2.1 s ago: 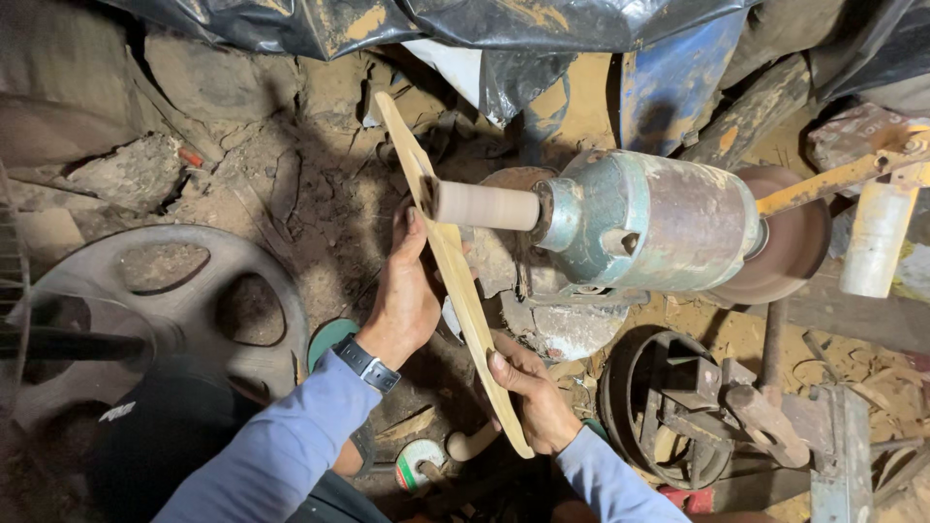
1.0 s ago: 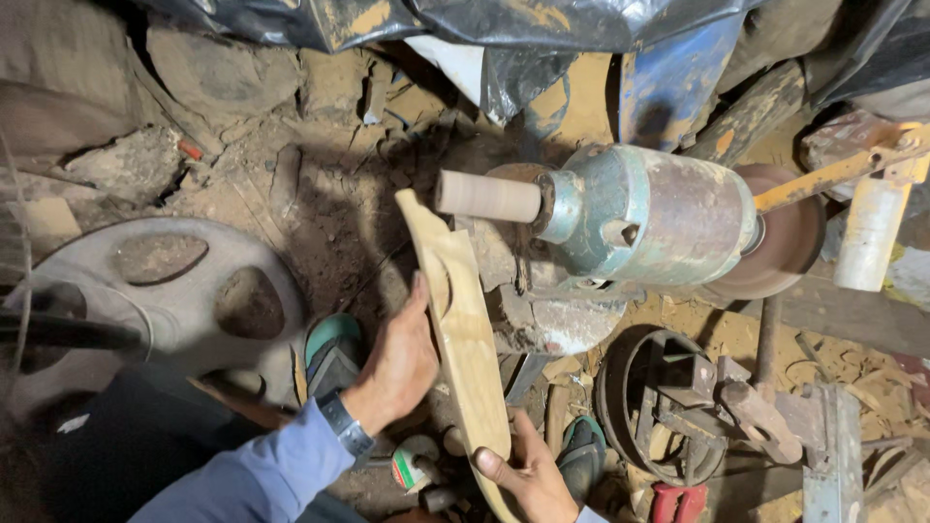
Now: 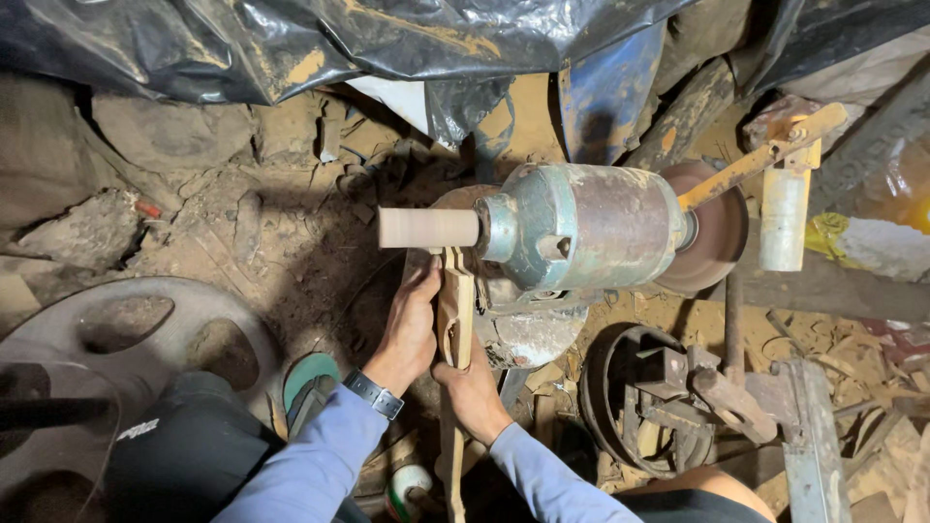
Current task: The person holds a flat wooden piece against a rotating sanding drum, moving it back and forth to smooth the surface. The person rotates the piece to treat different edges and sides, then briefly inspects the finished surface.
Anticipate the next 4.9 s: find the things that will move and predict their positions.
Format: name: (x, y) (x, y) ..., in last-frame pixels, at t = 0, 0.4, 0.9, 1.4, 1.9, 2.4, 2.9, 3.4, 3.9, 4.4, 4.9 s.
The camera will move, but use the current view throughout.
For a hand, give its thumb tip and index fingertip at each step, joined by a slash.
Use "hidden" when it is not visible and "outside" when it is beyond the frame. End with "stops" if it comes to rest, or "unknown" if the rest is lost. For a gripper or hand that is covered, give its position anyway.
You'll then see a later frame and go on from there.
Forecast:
left hand: (433, 269)/(448, 258) (437, 266)/(453, 254) (438, 267)/(453, 256) (438, 264)/(452, 254) (440, 263)/(453, 253) (439, 263)/(451, 251) (438, 272)/(450, 257) (438, 271)/(449, 253) (441, 265)/(445, 247) (440, 266)/(447, 248) (439, 297)/(456, 276)
right hand: (439, 371)/(444, 324) (438, 358)/(450, 307) (435, 354)/(452, 307) (434, 355)/(451, 307) (435, 352)/(449, 310) (439, 355)/(451, 310) (435, 361)/(449, 314) (441, 368)/(449, 322) (436, 357)/(448, 310) (439, 358)/(450, 310) (447, 394)/(454, 344)

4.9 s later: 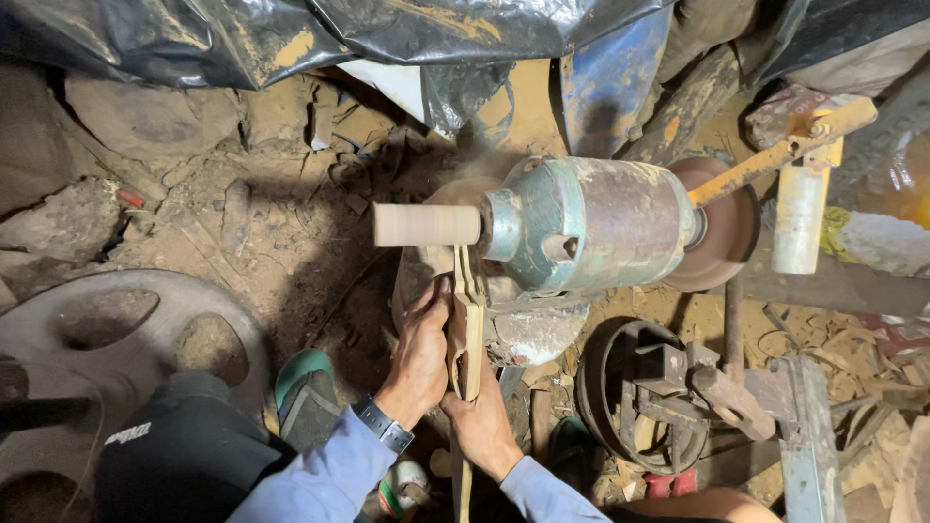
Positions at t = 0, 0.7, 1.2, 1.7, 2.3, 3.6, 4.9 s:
flat carved wooden sheath: (465, 384) (470, 404) (463, 397) (460, 362) (456, 355) (449, 403) (432, 368)
left hand: (441, 296)/(458, 274) (469, 331)/(470, 317) (447, 308)/(463, 291) (439, 254)/(449, 237) (438, 250)/(449, 231) (458, 308)/(449, 295) (435, 246)/(431, 237)
right hand: (450, 397)/(457, 344) (465, 423)/(454, 369) (445, 408)/(441, 358) (442, 347)/(440, 322) (439, 342)/(436, 314) (454, 382)/(453, 329) (434, 324)/(434, 303)

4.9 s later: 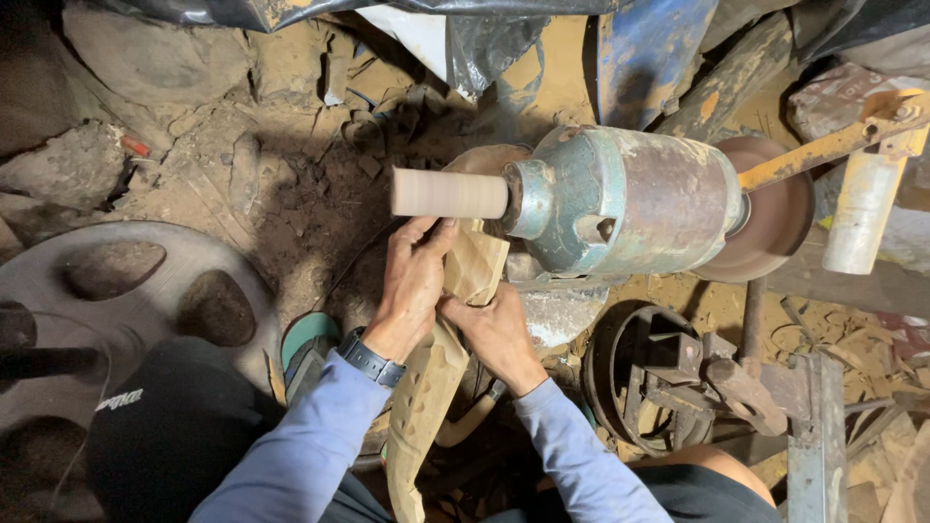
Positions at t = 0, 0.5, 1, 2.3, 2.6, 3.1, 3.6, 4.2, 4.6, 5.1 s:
flat carved wooden sheath: (440, 349) (442, 361) (487, 383) (489, 297) (493, 318) (520, 351) (484, 371) (483, 363) (463, 370) (459, 364)
left hand: (451, 221)/(447, 211) (458, 247)/(457, 234) (451, 288)/(457, 257) (452, 226)/(469, 203) (456, 248)/(478, 227) (457, 271)/(446, 251) (454, 248)/(452, 235) (459, 252)/(482, 246) (405, 265)/(408, 255) (376, 261)/(407, 247)
right hand: (445, 303)/(446, 281) (446, 329)/(443, 305) (454, 391)/(473, 313) (478, 329)/(507, 273) (480, 355)/(511, 293) (475, 371)/(528, 295) (468, 360)/(470, 318) (474, 367)/(492, 317) (465, 395)/(468, 352) (459, 389)/(451, 352)

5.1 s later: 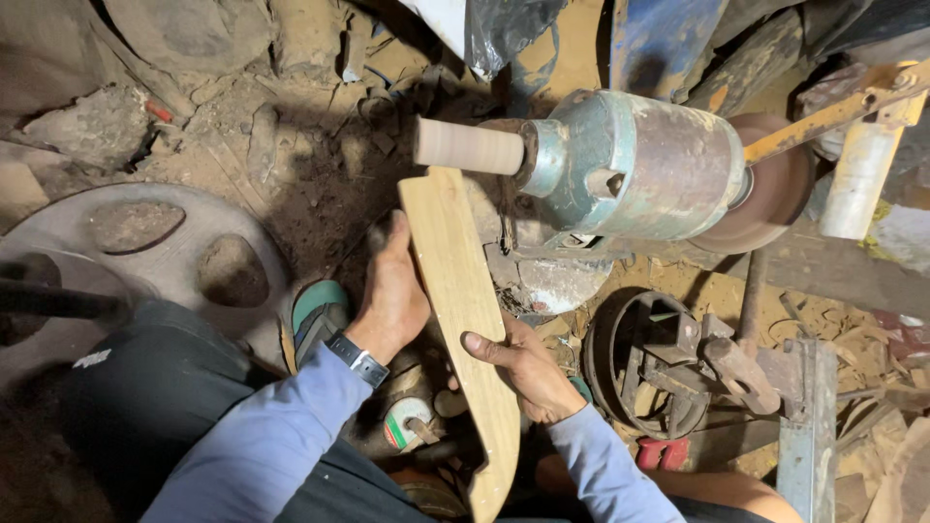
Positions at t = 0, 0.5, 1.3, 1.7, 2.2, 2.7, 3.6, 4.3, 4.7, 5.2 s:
flat carved wooden sheath: (468, 323) (479, 268) (475, 304) (479, 291) (481, 220) (477, 283) (466, 220) (459, 228) (464, 313) (471, 363)
left hand: (393, 221)/(422, 212) (420, 165)/(458, 160) (423, 210)/(454, 195) (426, 200)/(465, 192) (433, 137)/(463, 142) (427, 205)/(466, 193) (410, 146)/(448, 138) (407, 161)/(455, 155) (416, 243)/(463, 235) (429, 287)/(479, 277)
right hand: (468, 341)/(460, 312) (472, 299)/(469, 277) (470, 352)/(466, 326) (473, 338)/(471, 315) (470, 237)/(467, 227) (470, 336)/(467, 308) (465, 263)/(465, 250) (457, 283)/(460, 267) (462, 387)/(461, 345) (470, 442)/(467, 388)

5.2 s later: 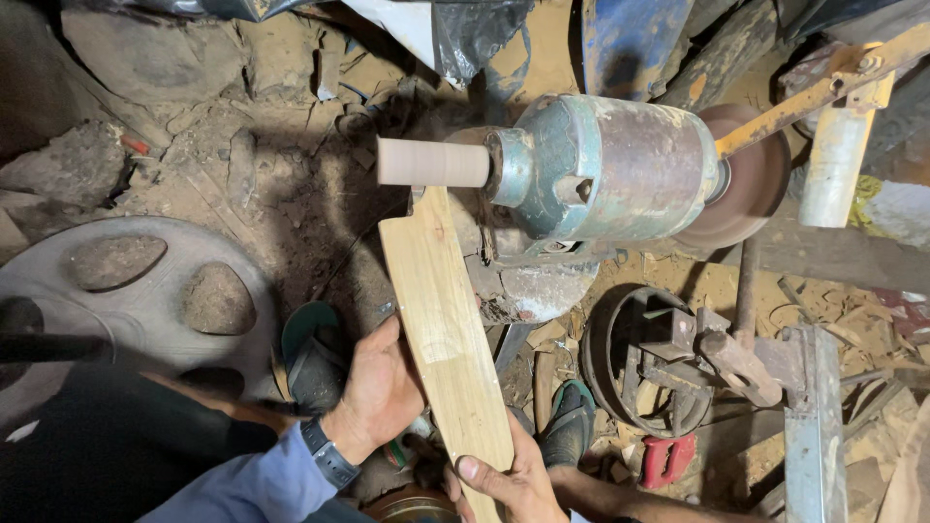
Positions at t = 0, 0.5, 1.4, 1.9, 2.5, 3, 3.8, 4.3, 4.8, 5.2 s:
flat carved wooden sheath: (456, 378) (461, 248) (465, 265) (457, 199) (464, 285) (451, 202) (446, 251) (454, 292) (468, 332) (455, 232)
left hand: (408, 304)/(459, 290) (410, 176)/(450, 170) (412, 210)/(451, 198) (403, 148)/(442, 148) (413, 241)/(457, 231) (409, 158)/(444, 155) (393, 214)/(432, 201) (405, 254)/(440, 237) (417, 297)/(455, 283) (406, 186)/(443, 179)
right hand: (460, 460)/(455, 403) (462, 305)/(461, 290) (463, 323)/(461, 308) (451, 240)/(450, 235) (465, 359)/(462, 342) (447, 244)/(445, 240) (444, 320)/(444, 304) (457, 375)/(453, 350) (472, 430)/(466, 396) (454, 290)/(452, 284)

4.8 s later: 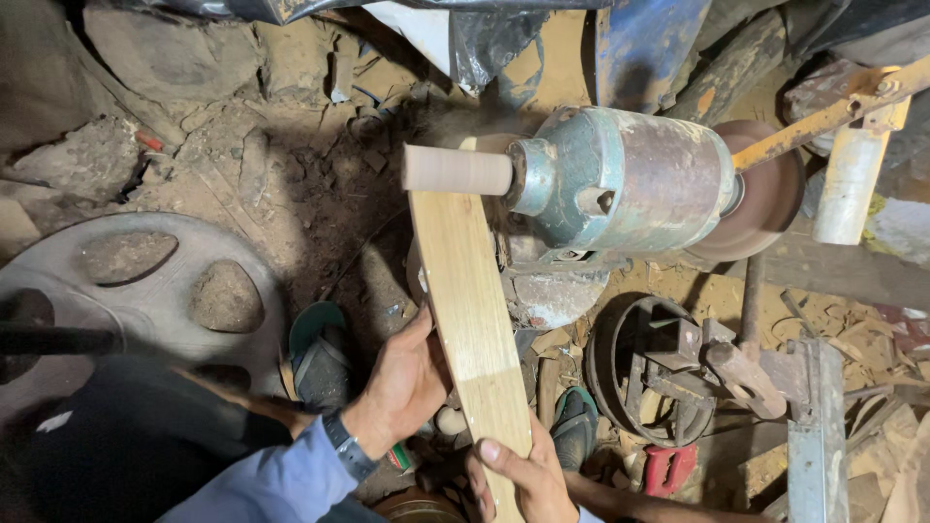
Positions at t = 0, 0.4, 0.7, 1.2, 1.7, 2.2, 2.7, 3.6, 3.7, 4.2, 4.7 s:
flat carved wooden sheath: (478, 340) (467, 238) (462, 182) (474, 244) (479, 331) (461, 288) (450, 191) (457, 241) (458, 254) (463, 317) (453, 390)
left hand: (428, 304)/(466, 289) (418, 191)/(454, 184) (408, 144)/(446, 148) (424, 204)/(454, 190) (433, 293)/(474, 288) (399, 229)/(447, 220) (381, 125)/(424, 116) (398, 189)/(436, 178) (398, 198)/(445, 188) (405, 258)/(448, 246) (351, 308)/(411, 294)
right hand: (482, 439)/(475, 403) (467, 297)/(464, 291) (461, 241)/(461, 236) (474, 313)/(470, 296) (487, 418)/(478, 391) (469, 357)/(467, 344) (449, 236)/(448, 223) (455, 316)/(459, 294) (457, 330)/(460, 307) (465, 404)/(462, 370) (471, 473)/(464, 434)

